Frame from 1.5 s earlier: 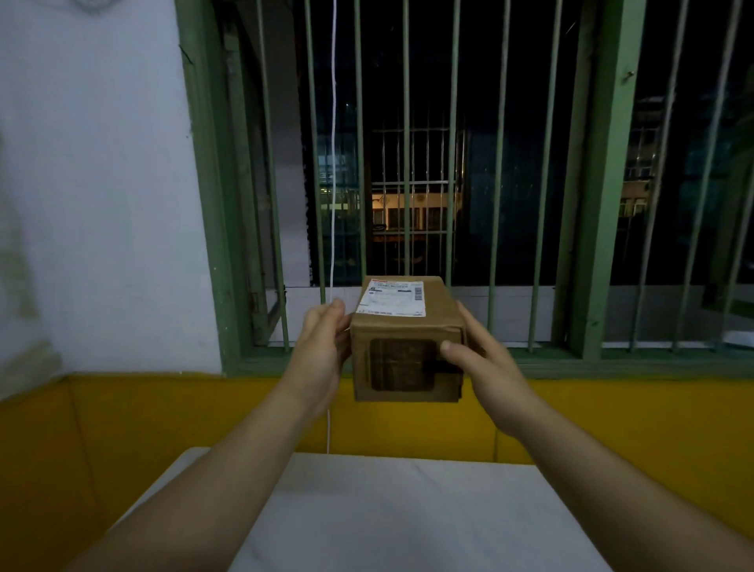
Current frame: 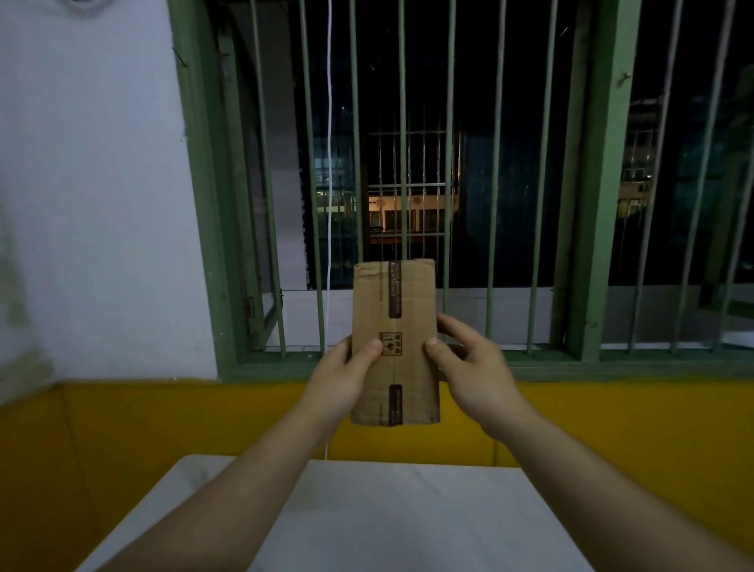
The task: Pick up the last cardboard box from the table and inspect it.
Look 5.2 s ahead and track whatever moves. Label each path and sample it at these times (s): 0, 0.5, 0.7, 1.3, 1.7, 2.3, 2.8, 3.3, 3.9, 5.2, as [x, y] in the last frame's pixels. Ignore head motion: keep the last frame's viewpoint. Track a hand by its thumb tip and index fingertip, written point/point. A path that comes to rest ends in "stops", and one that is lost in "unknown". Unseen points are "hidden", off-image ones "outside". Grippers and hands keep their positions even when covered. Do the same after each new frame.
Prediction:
small cardboard box with white shipping label: [395, 343] [405, 334] [409, 326] [403, 319] [404, 330] [398, 325] [410, 338] [421, 339] [492, 374] hidden
left hand: [379, 334]/[386, 335] [358, 328]/[372, 323] [358, 323]/[364, 312] [356, 325]/[364, 312] [361, 339]/[360, 318] [356, 329]/[381, 326] [369, 334]/[369, 308] [376, 334]/[384, 317] [430, 355]/[451, 358] outside
right hand: [428, 335]/[426, 303] [420, 332]/[437, 304] [432, 337]/[441, 318] [458, 319]/[443, 293] [434, 333]/[448, 307] [445, 328]/[432, 302] [439, 350]/[446, 317] [465, 338]/[461, 306] [557, 378]/[539, 352] unknown

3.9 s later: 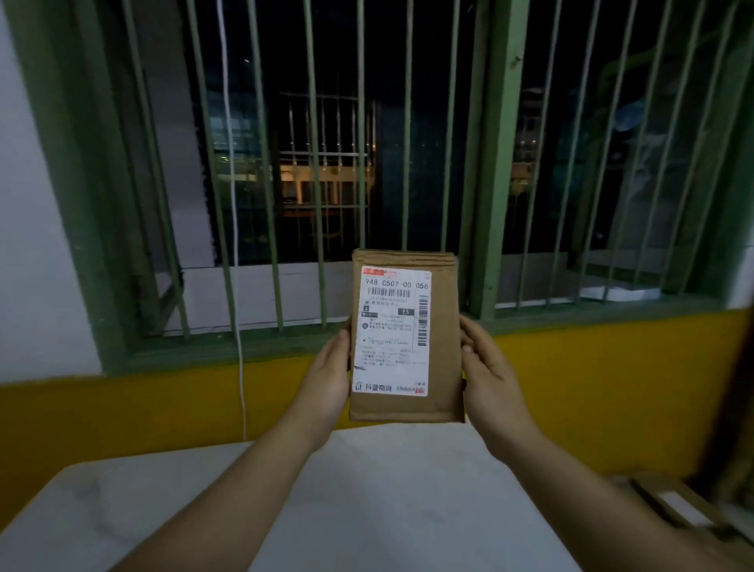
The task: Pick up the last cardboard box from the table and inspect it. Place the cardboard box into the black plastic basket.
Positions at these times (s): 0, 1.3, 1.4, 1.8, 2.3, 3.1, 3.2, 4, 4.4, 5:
small cardboard box with white shipping label: [406, 336] outside outside outside [753, 397] [686, 479] [672, 505] outside outside outside
left hand: [348, 323]/[369, 325] outside outside outside [717, 388]/[699, 374] [667, 476]/[651, 473] [654, 501]/[639, 497] outside outside outside
right hand: [461, 334]/[446, 312] outside outside outside outside [709, 477]/[694, 463] [694, 502]/[681, 489] outside outside/[605, 552] outside

